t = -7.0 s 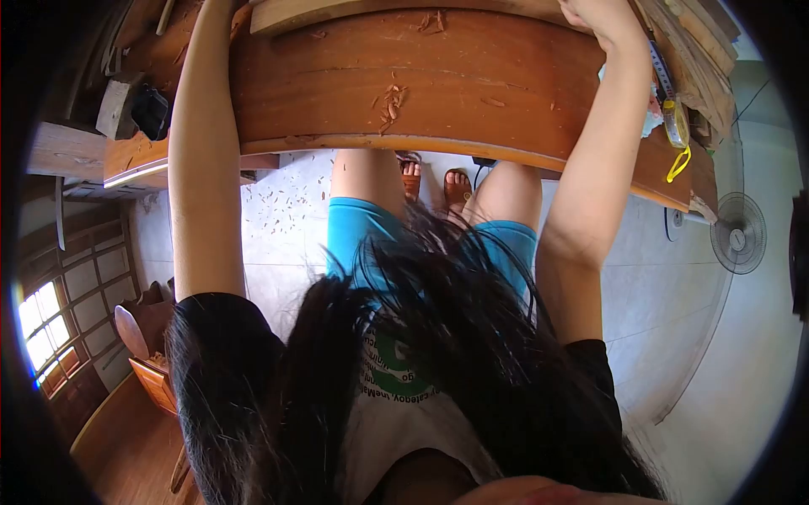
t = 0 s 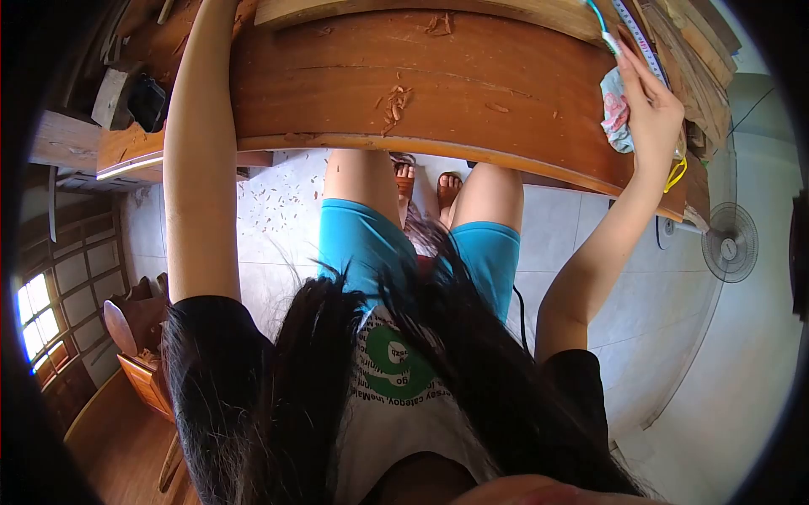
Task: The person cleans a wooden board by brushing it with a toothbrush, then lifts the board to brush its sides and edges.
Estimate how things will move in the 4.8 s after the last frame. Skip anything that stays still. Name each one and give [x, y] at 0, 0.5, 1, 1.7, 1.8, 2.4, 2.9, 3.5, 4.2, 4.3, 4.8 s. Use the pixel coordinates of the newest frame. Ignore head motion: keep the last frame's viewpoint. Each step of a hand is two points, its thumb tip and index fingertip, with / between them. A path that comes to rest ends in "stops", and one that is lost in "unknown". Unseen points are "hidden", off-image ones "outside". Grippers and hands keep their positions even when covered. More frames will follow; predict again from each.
teal and white toothbrush: hidden hidden [599, 45] outside [531, 1] outside outside outside outside outside outside

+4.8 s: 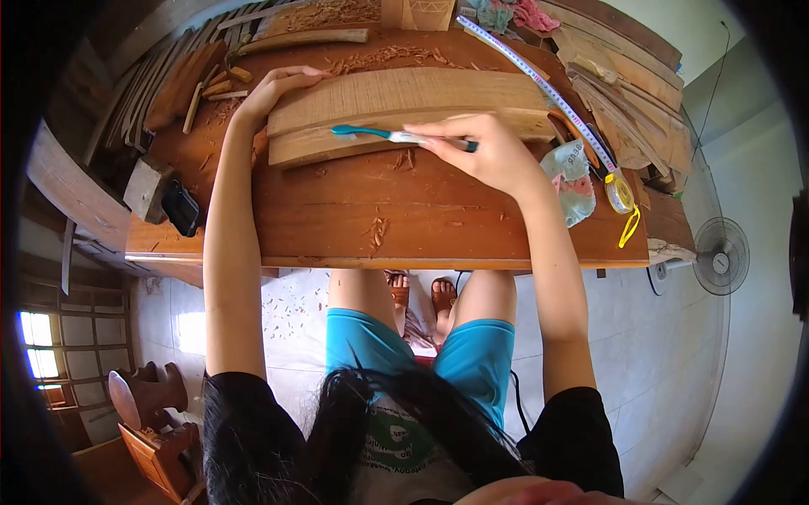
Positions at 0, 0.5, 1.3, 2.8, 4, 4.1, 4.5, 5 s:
teal and white toothbrush: [403, 136] [377, 140] [372, 146] [353, 146] [344, 154] [345, 152] [389, 108] [432, 100]
right hand: [425, 149]/[408, 130] [406, 154]/[387, 133] [404, 157]/[384, 137] [377, 155]/[362, 143] [369, 168]/[351, 148] [372, 165]/[353, 146] [415, 121]/[395, 106] [446, 110]/[435, 92]

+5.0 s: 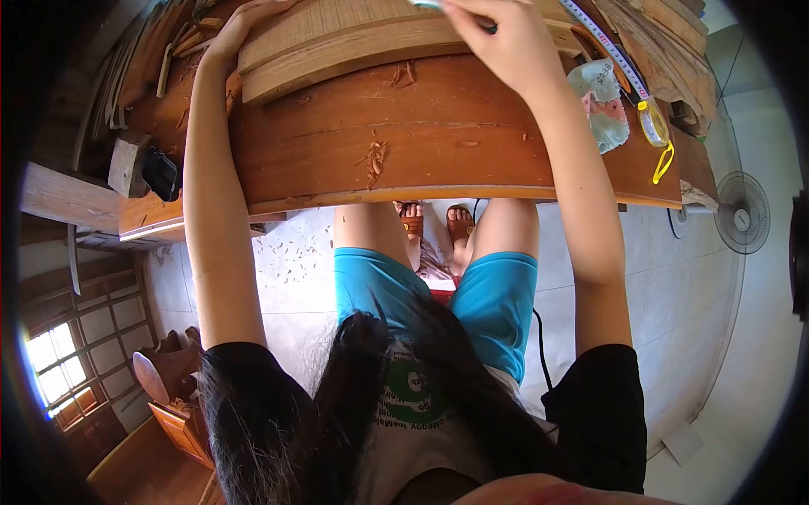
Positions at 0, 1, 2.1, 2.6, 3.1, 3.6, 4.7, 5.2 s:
teal and white toothbrush: [430, 4] [435, 11] [450, 28] [514, 11] [506, 18] [486, 21] [487, 14] [535, 25]
right hand: [448, 13]/outside [459, 18]/[442, 3] [481, 27]/[463, 12] [529, 23]/[517, 6] [525, 27]/[508, 11] [513, 23]/[499, 12] [501, 11]/[502, 5] [550, 28]/[547, 24]

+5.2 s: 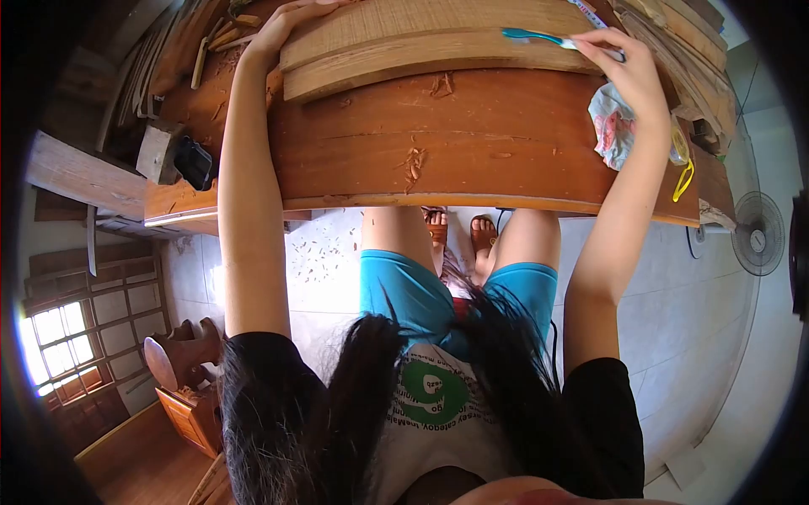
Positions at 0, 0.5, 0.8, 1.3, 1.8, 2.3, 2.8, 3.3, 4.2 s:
teal and white toothbrush: [566, 43] [599, 50] [585, 51] [602, 56] [637, 68] [599, 49] [544, 29] [507, 30] [540, 43]
curved light wooden board: [439, 33] [443, 34] [443, 33] [440, 33] [441, 31] [439, 33] [441, 32] [447, 35] [463, 23]
left hand: [325, 5]/[340, 7] [328, 5]/[342, 5] [326, 6]/[340, 6] [322, 6]/[338, 5] [325, 6]/[343, 4] [328, 6]/[342, 4] [321, 8]/[328, 8] outside/[338, 4] outside
right hand: [580, 47]/[578, 42] [610, 53]/[607, 47] [590, 52]/[587, 47] [604, 56]/[608, 55] [640, 60]/[647, 69] [630, 20]/[629, 37] [535, 76]/[558, 16] [498, 72]/[523, 6] [518, 26]/[566, 14]

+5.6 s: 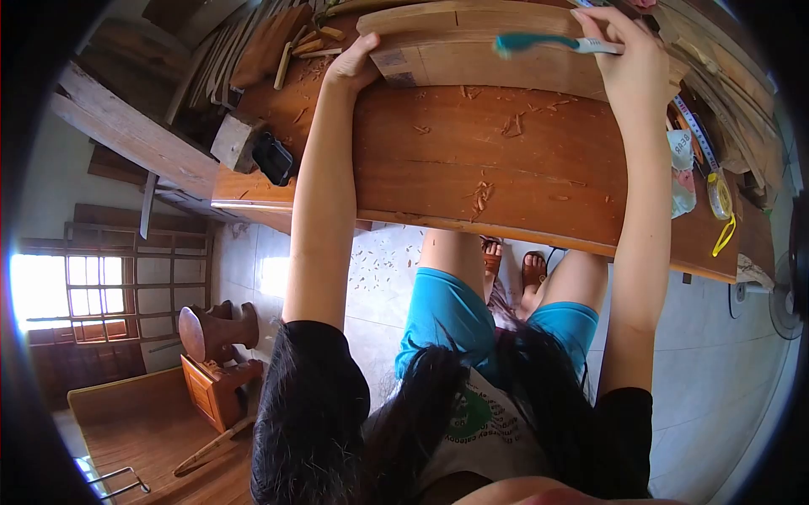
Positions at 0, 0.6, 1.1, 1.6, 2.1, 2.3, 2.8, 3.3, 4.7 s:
teal and white toothbrush: [587, 45] [434, 30] [406, 40] [483, 31] [566, 32] [503, 29] [564, 31] [609, 45] [683, 81]
left hand: [370, 35]/[397, 18] [390, 36]/[406, 24] [390, 37]/[405, 24] [389, 35]/[403, 24] [387, 35]/[402, 24] [387, 37]/[402, 25] [386, 36]/[401, 25] stops
right hand: [579, 22]/[595, 16] [462, 56]/[449, 29] [446, 70]/[423, 42] [496, 49]/[465, 22] [564, 44]/[549, 13] [536, 55]/[519, 22] [576, 42]/[565, 18] [627, 47]/[600, 28] [704, 110]/[694, 83]

